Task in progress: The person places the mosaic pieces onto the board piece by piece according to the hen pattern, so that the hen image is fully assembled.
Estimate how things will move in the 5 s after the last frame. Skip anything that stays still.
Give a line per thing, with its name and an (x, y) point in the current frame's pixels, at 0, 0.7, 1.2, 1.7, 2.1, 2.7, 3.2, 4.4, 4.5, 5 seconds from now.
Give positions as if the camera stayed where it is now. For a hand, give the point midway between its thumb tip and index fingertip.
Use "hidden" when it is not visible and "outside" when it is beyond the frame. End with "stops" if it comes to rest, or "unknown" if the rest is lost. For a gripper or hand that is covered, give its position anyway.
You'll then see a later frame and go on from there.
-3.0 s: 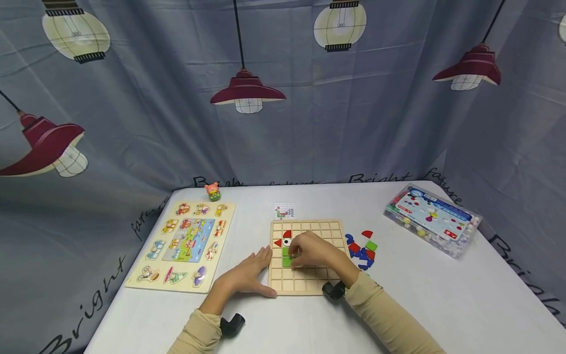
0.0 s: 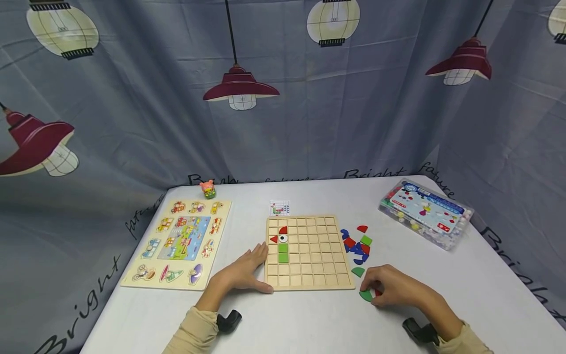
green quarter-circle mosaic piece: (366, 295) (361, 294) (362, 295) (333, 273) (297, 266) (284, 267) stops
right hand: (370, 301) (369, 297) (370, 299) (342, 276) (305, 268) (292, 272) (288, 272) (356, 241) (363, 241) (372, 242)

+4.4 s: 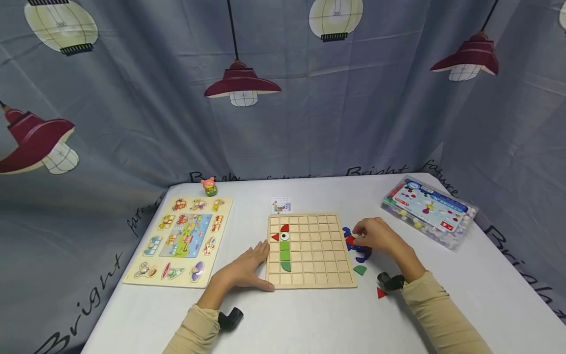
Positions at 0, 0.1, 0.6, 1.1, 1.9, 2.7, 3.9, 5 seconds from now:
light green square mosaic piece: hidden hidden (367, 237) (370, 237) (368, 237) (327, 253) (296, 266) (296, 266)
right hand: (359, 239) (365, 239) (374, 241) (377, 241) (375, 242) (335, 256) (301, 271) (348, 263)

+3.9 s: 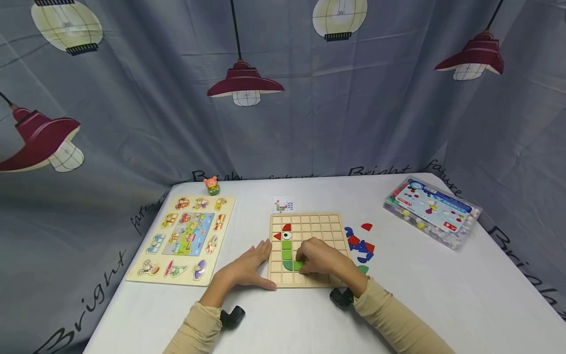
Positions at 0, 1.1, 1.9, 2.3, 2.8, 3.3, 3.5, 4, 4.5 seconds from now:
red triangle mosaic piece: hidden hidden (383, 292) (380, 293) (378, 292) (366, 285) (349, 278) (306, 272) (296, 275)
right hand: (303, 270) (350, 263) (383, 296) (384, 298) (381, 299) (368, 290) (353, 282) (310, 277) (300, 280)

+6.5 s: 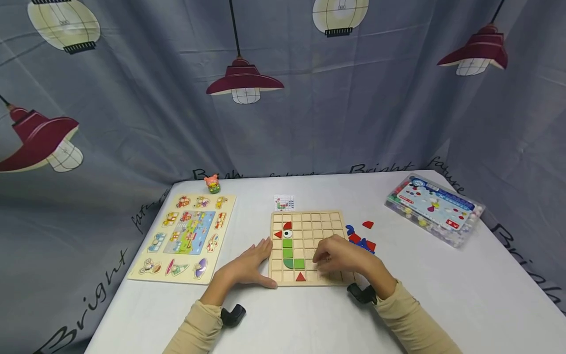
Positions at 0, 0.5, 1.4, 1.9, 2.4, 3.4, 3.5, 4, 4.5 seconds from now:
green quarter-circle mosaic piece: hidden hidden (367, 266) (370, 268) (369, 269) (343, 257) (337, 257) (314, 260) (310, 262)
right hand: (322, 268) (358, 269) (372, 267) (373, 274) (372, 275) (347, 262) (340, 262) (315, 265) (311, 267)

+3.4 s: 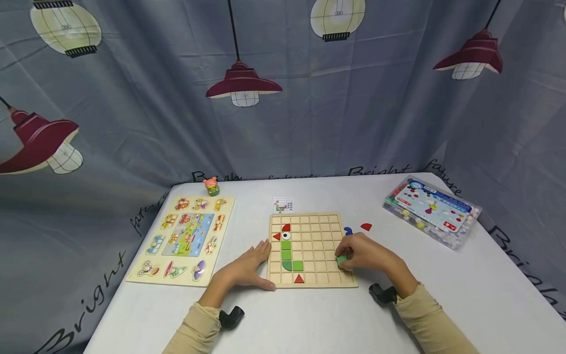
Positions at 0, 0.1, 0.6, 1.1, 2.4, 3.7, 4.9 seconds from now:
green quarter-circle mosaic piece: (341, 259) (336, 258) (312, 262) (308, 264) stops
right hand: (345, 264) (339, 263) (313, 267) (309, 269) (320, 254) (374, 230) (367, 229)

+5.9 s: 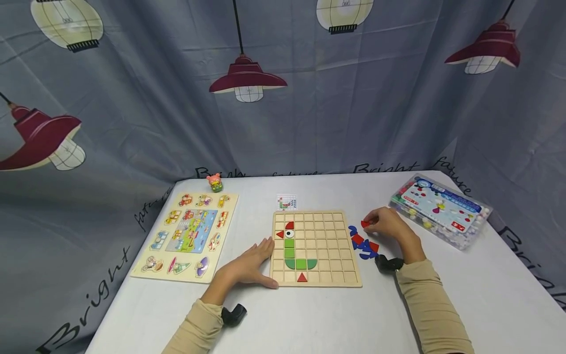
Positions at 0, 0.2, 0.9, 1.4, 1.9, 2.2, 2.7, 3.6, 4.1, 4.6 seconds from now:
red quarter-circle mosaic piece: (365, 223) (364, 222) (331, 229) (306, 244) (301, 253) stops
right hand: (370, 228) (369, 227) (336, 232) (311, 249) (305, 257) (305, 256) (305, 255) (317, 247) (339, 237) (362, 237)

